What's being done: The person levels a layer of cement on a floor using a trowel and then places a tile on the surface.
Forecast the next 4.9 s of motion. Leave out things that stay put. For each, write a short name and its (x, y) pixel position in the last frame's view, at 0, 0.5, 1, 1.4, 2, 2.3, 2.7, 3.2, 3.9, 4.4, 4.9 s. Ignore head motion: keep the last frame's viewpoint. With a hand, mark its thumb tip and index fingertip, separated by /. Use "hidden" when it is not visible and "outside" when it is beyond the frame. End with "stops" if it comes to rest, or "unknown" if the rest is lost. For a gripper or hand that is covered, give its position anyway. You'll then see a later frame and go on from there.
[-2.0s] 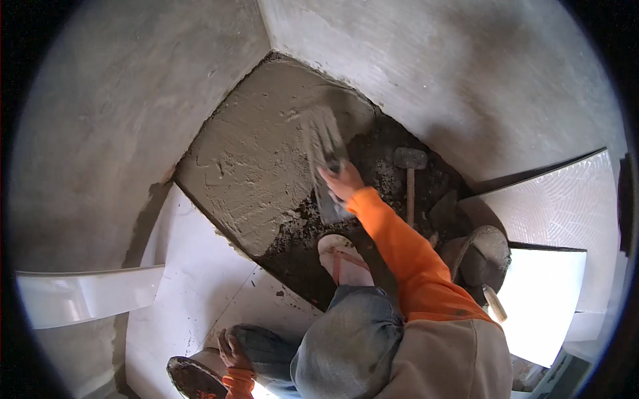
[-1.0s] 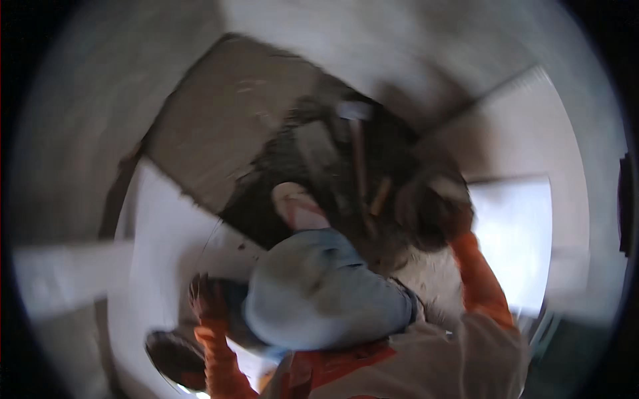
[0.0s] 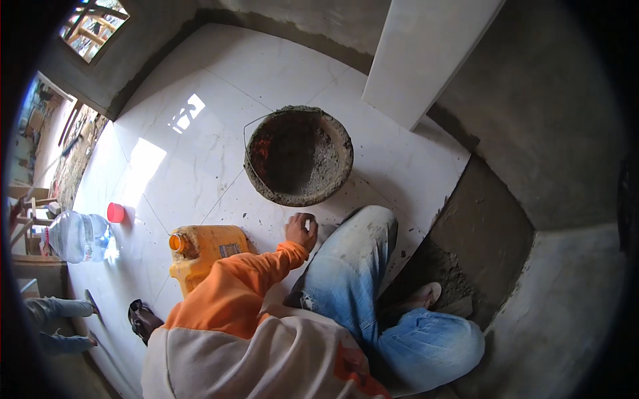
long rectangular finishing trowel: (454, 309) (454, 309) (454, 309) (454, 309) (454, 309) (454, 309) (454, 309) (454, 309) (454, 309) (454, 309) (475, 311)
small wooden-handled scooping trowel: (385, 274) (342, 142) (316, 163) (314, 167) (350, 154) (502, 229) (508, 273) (510, 279) (338, 161) (335, 179) (335, 179)
left hand: (314, 224)/(312, 216) (313, 202)/(304, 189) (299, 211)/(300, 200) (296, 214)/(294, 205) (275, 205)/(270, 195) (276, 206)/(273, 192) (300, 213)/(302, 220) (384, 198)/(369, 176) (355, 249)/(363, 237) (363, 232)/(362, 204) (372, 211)/(364, 202)
right hand: (466, 354)/(475, 358) (375, 156)/(384, 146) (346, 173)/(350, 164) (343, 177)/(358, 168) (378, 182)/(381, 188) (512, 267)/(498, 260) (492, 290)/(498, 292) (494, 286)/(498, 296) (364, 192)/(365, 186) (470, 277)/(478, 280) (463, 314)/(469, 322)

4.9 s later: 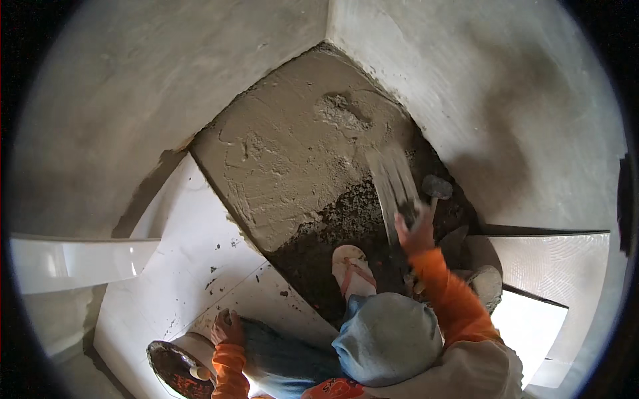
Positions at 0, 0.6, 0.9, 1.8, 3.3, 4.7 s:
long rectangular finishing trowel: (399, 204) (371, 98) (358, 137) (369, 106) (340, 154) (333, 153)
right hand: (398, 217)/(416, 199) (365, 99)/(376, 95) (357, 131)/(359, 125) (370, 98)/(382, 101) (348, 165)/(345, 149) (342, 164)/(341, 152)

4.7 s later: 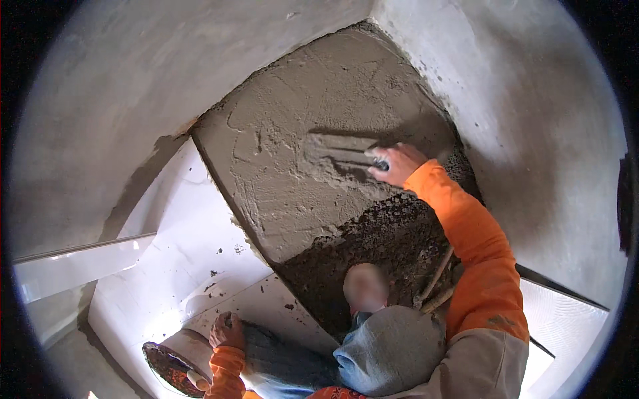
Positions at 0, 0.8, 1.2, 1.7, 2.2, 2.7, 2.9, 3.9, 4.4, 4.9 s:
long rectangular finishing trowel: (363, 158) (338, 189) (338, 200) (302, 162) (271, 137) (247, 114) (248, 112) (318, 227) (353, 196) (385, 185)
left hand: (234, 316)/(229, 314) (234, 315)/(229, 315) (233, 316)/(229, 315) (235, 315)/(231, 312) (237, 317)/(231, 314) (242, 316)/(237, 314) (243, 315)/(238, 313) (239, 315)/(231, 313) (219, 197)/(199, 179) (227, 197)/(214, 167)
right hand: (371, 172)/(371, 155) (352, 200)/(342, 184) (350, 211)/(338, 195) (317, 173)/(314, 156) (280, 143)/(272, 124) (252, 97)/(260, 91) (256, 95)/(262, 90) (323, 212)/(323, 207) (368, 195)/(364, 186) (397, 185)/(395, 176)

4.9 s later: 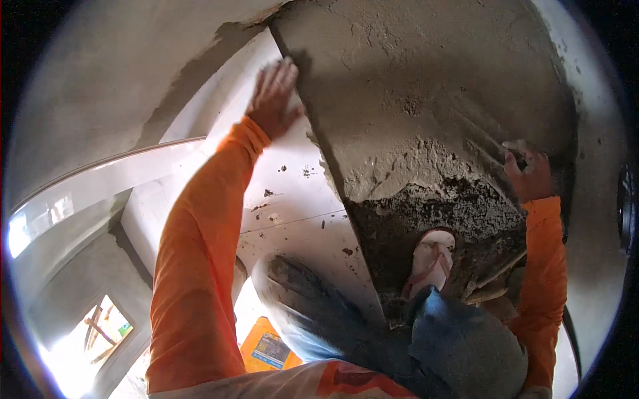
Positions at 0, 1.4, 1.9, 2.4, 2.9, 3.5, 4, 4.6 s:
long rectangular finishing trowel: (497, 152) (416, 163) (439, 190) (452, 210) (432, 189) (422, 171) (413, 151) (424, 163)
left hand: (305, 104)/(294, 66) (439, 318)/(452, 299) (369, 391)/(400, 359) (288, 306)/(278, 287) (288, 303)/(282, 288) (287, 301)/(281, 287) stops
right hand: (510, 159)/(511, 147) (420, 168)/(426, 149) (451, 197)/(458, 181) (457, 224)/(464, 211) (434, 199)/(441, 184) (433, 179)/(437, 156) (431, 159)/(435, 138) (436, 171)/(439, 151)

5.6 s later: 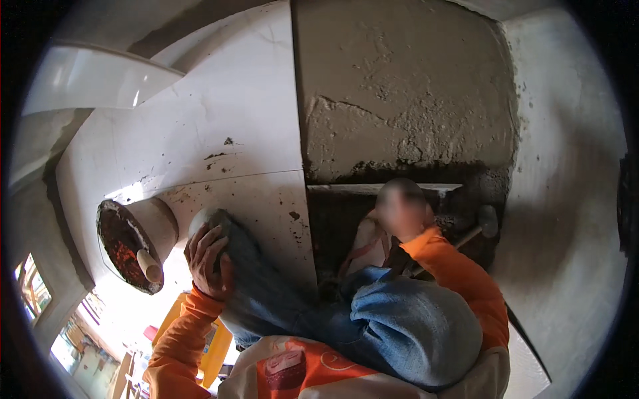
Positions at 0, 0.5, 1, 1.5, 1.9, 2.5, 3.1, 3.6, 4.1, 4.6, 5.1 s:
long rectangular finishing trowel: (384, 190) (415, 186) (467, 171) (465, 174) (450, 181) (492, 159) (387, 156) (408, 147) (489, 158) (476, 175) (494, 98)
right hand: (384, 199)/(397, 193) (417, 196)/(428, 194) (466, 180)/(476, 178) (464, 181)/(475, 184) (451, 189)/(460, 192) (496, 171)/(508, 169) (376, 167)/(384, 154) (394, 157)/(403, 141) (490, 151)/(497, 164) (481, 173)/(487, 175) (498, 94)/(507, 100)

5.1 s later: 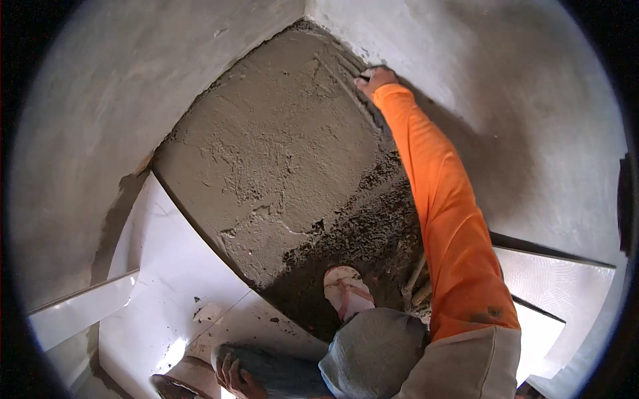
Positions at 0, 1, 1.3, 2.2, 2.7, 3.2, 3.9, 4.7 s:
long rectangular finishing trowel: (357, 85) (373, 109) (365, 118) (323, 105) (339, 114) (385, 149) (330, 62) (319, 79)
right hand: (355, 80)/(370, 73) (369, 103)/(382, 96) (357, 114)/(374, 110) (313, 104)/(320, 114) (333, 104)/(347, 102) (382, 142)/(391, 139) (322, 55)/(344, 59) (312, 79)/(324, 71)

